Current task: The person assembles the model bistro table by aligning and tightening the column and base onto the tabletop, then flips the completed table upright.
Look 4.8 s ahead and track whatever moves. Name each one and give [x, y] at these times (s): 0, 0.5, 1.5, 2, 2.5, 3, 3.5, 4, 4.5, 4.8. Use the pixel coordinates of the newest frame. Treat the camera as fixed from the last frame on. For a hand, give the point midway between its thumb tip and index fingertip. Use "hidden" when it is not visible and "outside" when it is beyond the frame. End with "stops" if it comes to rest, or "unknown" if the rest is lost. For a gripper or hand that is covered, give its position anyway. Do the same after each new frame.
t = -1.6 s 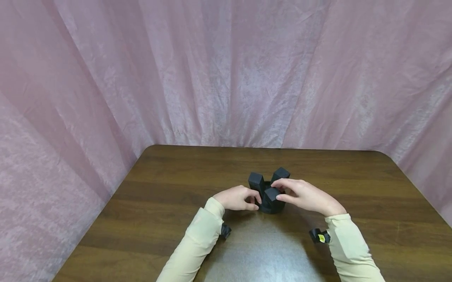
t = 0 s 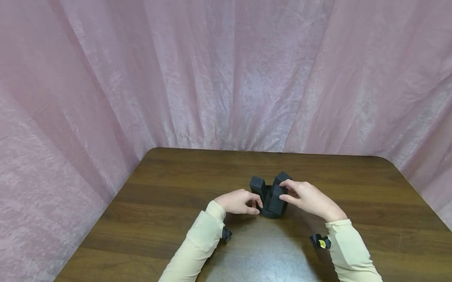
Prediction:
black square table leg: [277, 198] [278, 200] [280, 205] [278, 205] [276, 205] [276, 206] [276, 207] [275, 199] [274, 179] [274, 178]
left hand: [258, 210] [258, 211] [259, 210] [259, 211] [259, 210] [259, 211] [259, 213] [259, 208] [258, 199] [259, 197]
right hand: [276, 192] [278, 194] [284, 204] [272, 205] [272, 205] [276, 204] [284, 214] [285, 209] [282, 201] [282, 200]

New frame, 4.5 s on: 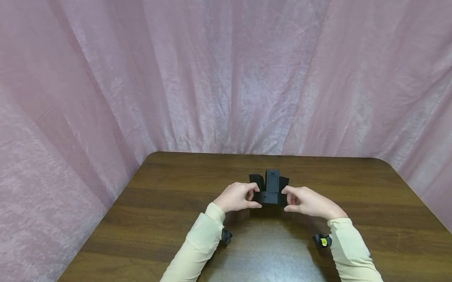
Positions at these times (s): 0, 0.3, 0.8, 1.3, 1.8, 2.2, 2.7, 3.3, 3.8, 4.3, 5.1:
left hand: [257, 200] [257, 199] [259, 194] [262, 188] [261, 187] [261, 184] [258, 184] [260, 184] [259, 183] [259, 185] [256, 179]
right hand: [280, 202] [280, 202] [280, 195] [277, 188] [276, 186] [276, 185] [274, 190] [274, 188] [275, 186] [274, 184] [282, 186]

